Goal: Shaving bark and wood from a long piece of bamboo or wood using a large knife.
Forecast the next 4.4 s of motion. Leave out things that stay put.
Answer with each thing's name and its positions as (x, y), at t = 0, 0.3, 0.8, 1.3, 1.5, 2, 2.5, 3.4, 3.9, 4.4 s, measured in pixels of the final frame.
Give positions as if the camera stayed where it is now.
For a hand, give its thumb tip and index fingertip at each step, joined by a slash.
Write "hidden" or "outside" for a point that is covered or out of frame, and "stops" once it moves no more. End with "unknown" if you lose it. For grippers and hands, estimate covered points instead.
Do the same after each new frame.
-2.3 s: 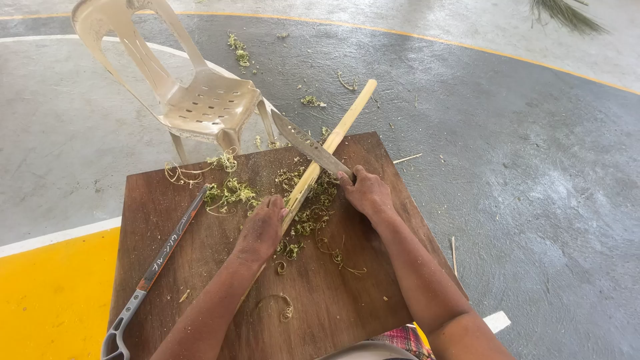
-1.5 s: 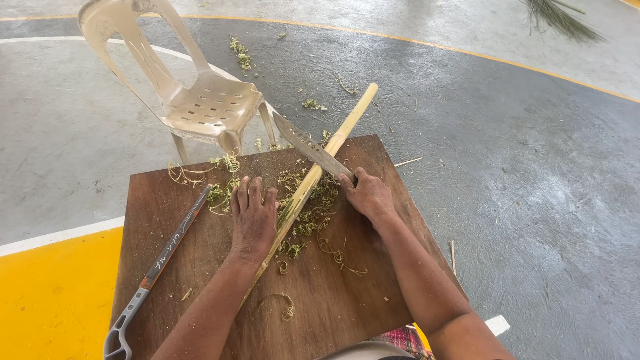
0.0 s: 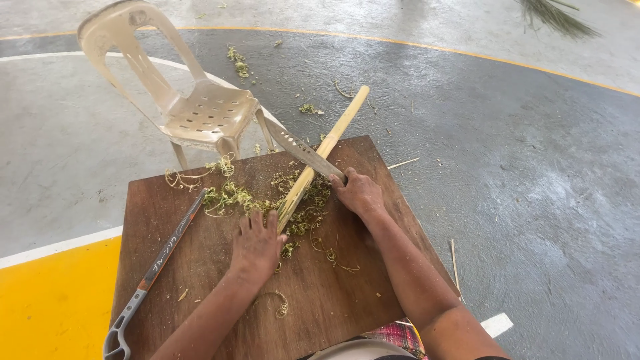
large knife with perforated blade: (311, 158) (312, 156) (307, 159) (298, 142) (271, 167) (248, 194) (242, 193) (252, 185) (246, 195) (260, 185)
long bamboo stick: (299, 188) (300, 186) (293, 188) (290, 193) (288, 193) (287, 194) (287, 190) (287, 193) (290, 194) (285, 207)
left hand: (284, 239)/(272, 213) (272, 259)/(253, 235) (268, 251)/(249, 239) (265, 247)/(247, 242) (264, 249)/(246, 242) (265, 251)/(246, 244) (263, 249)/(245, 238) (265, 249)/(245, 242) (270, 253)/(246, 239) (260, 270)/(241, 259)
right hand: (332, 176)/(344, 180) (333, 176)/(345, 179) (329, 179)/(342, 181) (323, 160)/(334, 162) (304, 188)/(317, 188) (291, 204)/(299, 195) (283, 209)/(294, 201) (290, 203)/(299, 190) (281, 212)/(296, 208) (293, 203)/(303, 199)

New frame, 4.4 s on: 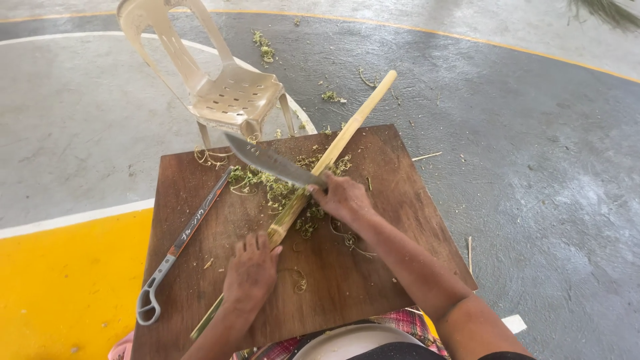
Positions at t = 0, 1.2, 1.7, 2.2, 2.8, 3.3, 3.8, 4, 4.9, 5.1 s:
large knife with perforated blade: (282, 168) (310, 138) (309, 136) (320, 130) (331, 117) (324, 124) (312, 144) (298, 152) (294, 152) (316, 132)
long bamboo stick: (305, 191) (313, 179) (311, 175) (309, 178) stops
left hand: (279, 248)/(261, 237) (289, 221)/(273, 219) (290, 224)/(271, 215) (289, 224)/(272, 219) (290, 225)/(272, 219) (291, 226)/(272, 220) stops
right hand: (312, 188)/(322, 185) (341, 159)/(346, 152) (340, 154)/(346, 152) (343, 149)/(348, 150) (349, 141)/(357, 142) (343, 146)/(353, 149) (334, 167)/(342, 163) (335, 169)/(346, 168) (328, 169)/(338, 168) (343, 150)/(353, 150)

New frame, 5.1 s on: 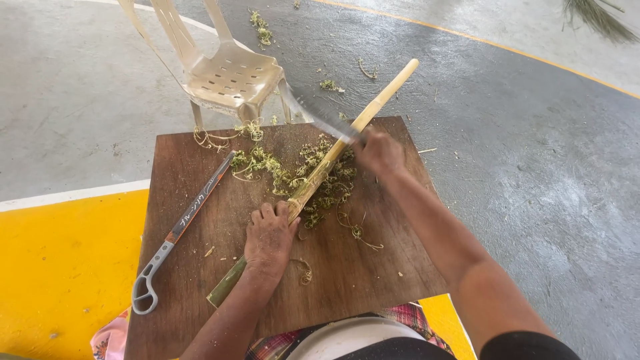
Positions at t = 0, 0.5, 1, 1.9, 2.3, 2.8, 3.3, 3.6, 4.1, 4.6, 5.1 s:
large knife with perforated blade: (327, 121) (317, 131) (299, 149) (303, 147) (327, 133) (315, 135) (323, 124) (318, 134) (317, 138) (306, 140) (309, 142)
right hand: (355, 141)/(364, 142) (349, 149)/(357, 151) (337, 170)/(343, 163) (342, 171)/(347, 168) (352, 158)/(361, 158) (348, 168)/(356, 157) (347, 151)/(356, 152) (351, 152)/(361, 153) (348, 163)/(356, 163) (342, 159)/(347, 155) (342, 161)/(353, 162)

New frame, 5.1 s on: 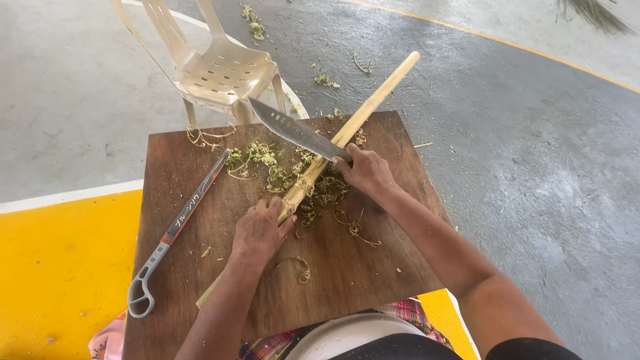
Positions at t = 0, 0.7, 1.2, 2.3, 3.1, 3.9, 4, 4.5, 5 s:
large knife with perforated blade: (305, 138) (344, 114) (325, 116) (332, 117) (308, 133) (337, 118) (288, 152) (325, 119) (304, 138)
right hand: (339, 158)/(350, 158) (363, 141)/(371, 143) (349, 142)/(357, 141) (352, 143)/(360, 148) (343, 159)/(351, 157) (355, 142)/(364, 145) (324, 175)/(333, 165) (347, 143)/(357, 143) (335, 161)/(343, 160)

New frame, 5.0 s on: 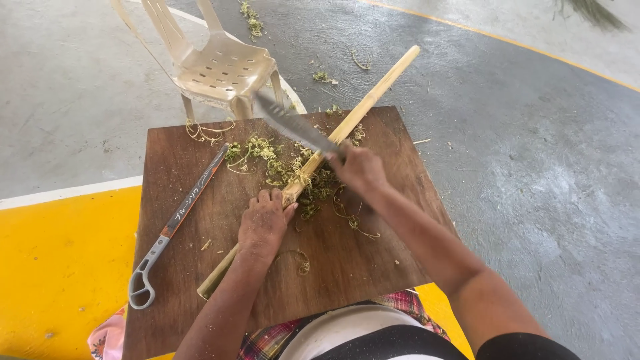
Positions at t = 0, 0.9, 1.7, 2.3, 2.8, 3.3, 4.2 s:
large knife with perforated blade: (303, 131) (306, 141) (310, 135) (306, 138) (314, 123) (302, 125) (309, 122)
left hand: (294, 207)/(273, 199) (329, 216)/(315, 190) (500, 354)/(463, 293) (345, 238)/(336, 220) (277, 210)/(251, 206) (280, 211)/(253, 206) (282, 213)/(254, 203)

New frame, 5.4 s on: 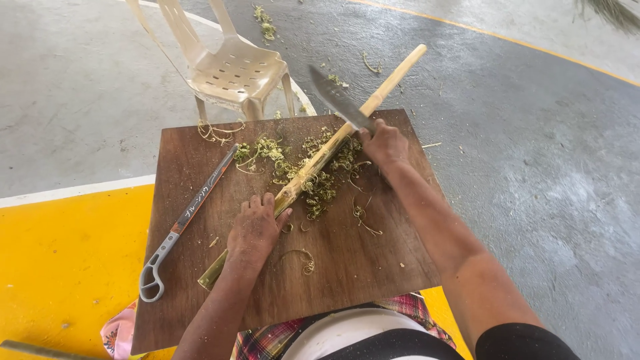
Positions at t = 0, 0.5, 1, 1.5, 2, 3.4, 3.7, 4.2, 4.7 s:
large knife with perforated blade: (345, 108) (318, 123) (325, 121) (332, 113) (340, 112) (312, 123) (302, 130) (281, 147) (302, 140)
right hand: (362, 132)/(372, 134) (345, 150)/(352, 153) (349, 149)/(357, 147) (351, 138)/(361, 142) (357, 133)/(368, 132) (344, 143)/(351, 140) (335, 155)/(342, 153) (318, 169)/(323, 162) (332, 157)/(331, 163)

